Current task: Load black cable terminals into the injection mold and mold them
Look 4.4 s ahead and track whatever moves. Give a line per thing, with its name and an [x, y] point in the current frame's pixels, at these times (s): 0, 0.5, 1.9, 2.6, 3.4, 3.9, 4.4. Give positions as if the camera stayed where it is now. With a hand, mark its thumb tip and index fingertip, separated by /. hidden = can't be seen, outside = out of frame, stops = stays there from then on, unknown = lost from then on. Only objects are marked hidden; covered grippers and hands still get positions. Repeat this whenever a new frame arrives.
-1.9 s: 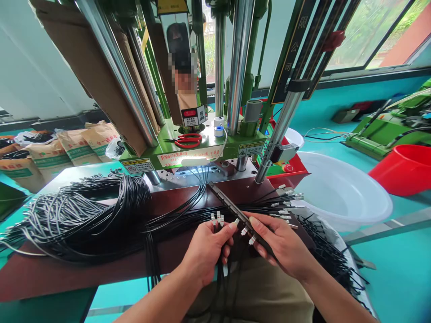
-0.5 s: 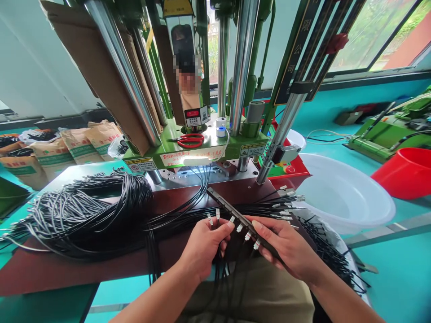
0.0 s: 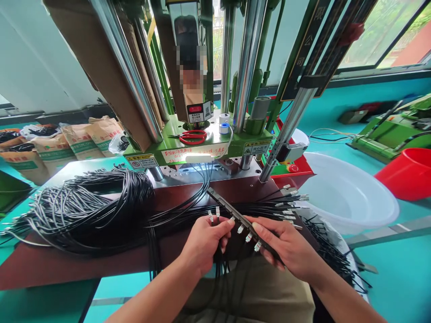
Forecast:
long metal terminal holder bar: [245, 224] [247, 225] [246, 229] [247, 228] [243, 232] [240, 229] [249, 191]
bunch of black cables with terminals: [228, 274] [228, 274] [227, 275] [229, 275] [227, 271] [226, 270] [245, 222]
bunch of black cables with terminals: [200, 195] [200, 195] [200, 195] [200, 195] [200, 195] [200, 195] [202, 185]
left hand: [236, 222]/[231, 228] [218, 211]/[218, 212] [230, 219]/[226, 233] [204, 220]/[206, 221] [216, 225]/[212, 234] [216, 223]/[213, 234] [208, 171]/[206, 173]
right hand: [253, 225]/[240, 217] [255, 224]/[242, 216] [252, 228]/[241, 219] [253, 226]/[241, 218] [250, 232]/[239, 224] [248, 241]/[238, 227] [256, 196]/[252, 194]

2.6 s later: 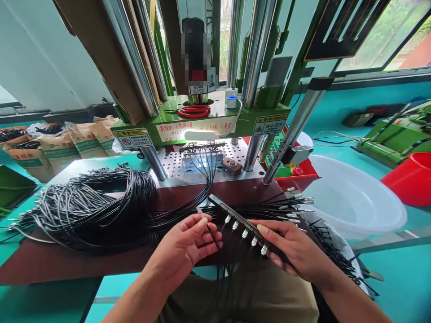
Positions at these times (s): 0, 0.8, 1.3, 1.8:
long metal terminal holder bar: [251, 230] [246, 233] [244, 230] [253, 192]
bunch of black cables with terminals: [232, 276] [230, 272] [230, 272] [248, 224]
left hand: [208, 220]/[209, 221] [220, 226]/[215, 235] [220, 224]/[216, 235] [211, 171]/[210, 173]
right hand: [257, 227]/[245, 219] [255, 233]/[243, 225] [252, 242]/[241, 229] [260, 197]/[256, 195]

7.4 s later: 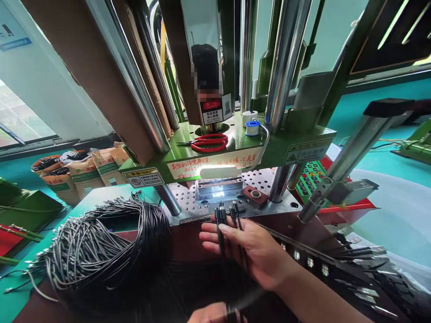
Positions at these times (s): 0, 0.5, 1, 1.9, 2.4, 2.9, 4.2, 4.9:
long metal terminal holder bar: [306, 251] hidden hidden [223, 183] [219, 180] [221, 184] [228, 182] hidden
bunch of black cables with terminals: [300, 292] hidden hidden [238, 225] [238, 224] [237, 234] stops
bunch of black cables with terminals: [231, 256] [166, 229] [133, 215] hidden hidden hidden hidden hidden

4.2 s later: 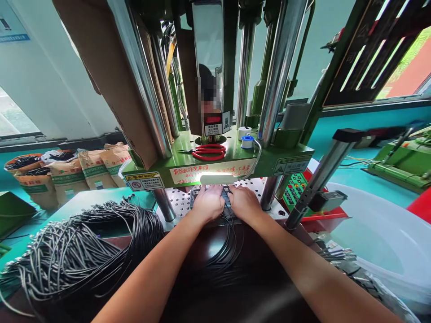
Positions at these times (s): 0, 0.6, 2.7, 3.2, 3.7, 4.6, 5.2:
bunch of black cables with terminals: [230, 240] [233, 242] [231, 239] [231, 239] [231, 239] [225, 241] [213, 236]

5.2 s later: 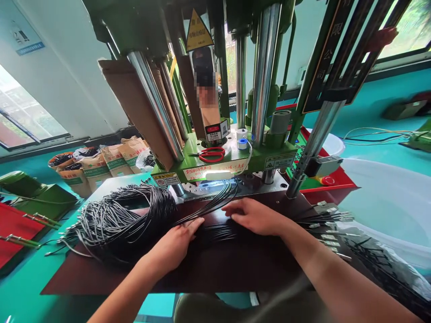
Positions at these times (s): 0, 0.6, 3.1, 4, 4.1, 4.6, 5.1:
bunch of black cables with terminals: [219, 229] [213, 224] [296, 252] [280, 293] [281, 291] [283, 261] [275, 296]
left hand: [192, 236]/[206, 221] [199, 225]/[202, 227] [216, 310]/[234, 266] [285, 265]/[290, 262] [283, 261]/[290, 263] [295, 278]/[290, 254] [283, 254]/[279, 255]
right hand: [233, 218]/[220, 213] [226, 220]/[227, 224] [298, 221]/[294, 227] [277, 219]/[271, 211] [275, 219]/[273, 214] [276, 220]/[276, 217] [268, 231]/[264, 226]

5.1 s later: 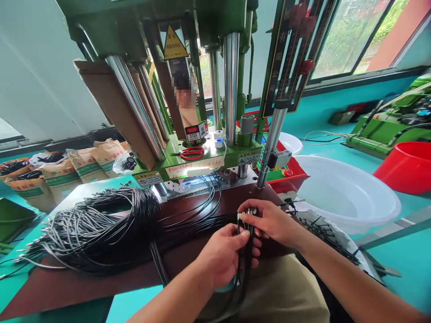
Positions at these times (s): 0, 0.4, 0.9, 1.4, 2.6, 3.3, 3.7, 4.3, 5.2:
long metal terminal holder bar: [195, 192] [195, 192] [197, 190] [250, 201] [246, 213] [256, 219] [259, 223] [254, 223] [251, 224]
bunch of black cables with terminals: [245, 265] [238, 262] [232, 262] [230, 265] [236, 277] [241, 275] [240, 274] [240, 278] [238, 280]
left hand: [251, 231]/[249, 233] [241, 230]/[238, 228] [233, 230]/[230, 229] [238, 227]/[233, 230] [259, 235]/[255, 244] [248, 226]/[249, 233] [257, 229]/[248, 230] [262, 237]/[253, 238] [260, 236]/[253, 238]
right hand: [240, 215]/[238, 212] [233, 219]/[222, 206] [209, 191]/[210, 190] [251, 211]/[244, 206] [254, 215]/[244, 209] [261, 216]/[249, 212] [260, 217]/[247, 215] [257, 220]/[245, 218] [256, 223]/[244, 218]

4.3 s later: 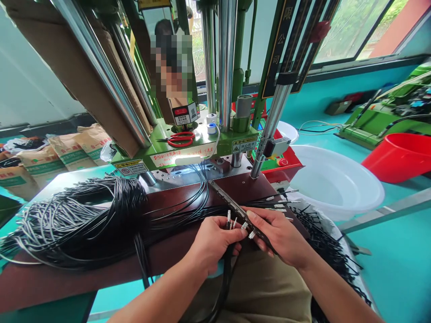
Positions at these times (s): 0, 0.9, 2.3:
left hand: [252, 231]/[243, 231] [250, 230]/[242, 231] [238, 224]/[233, 226]

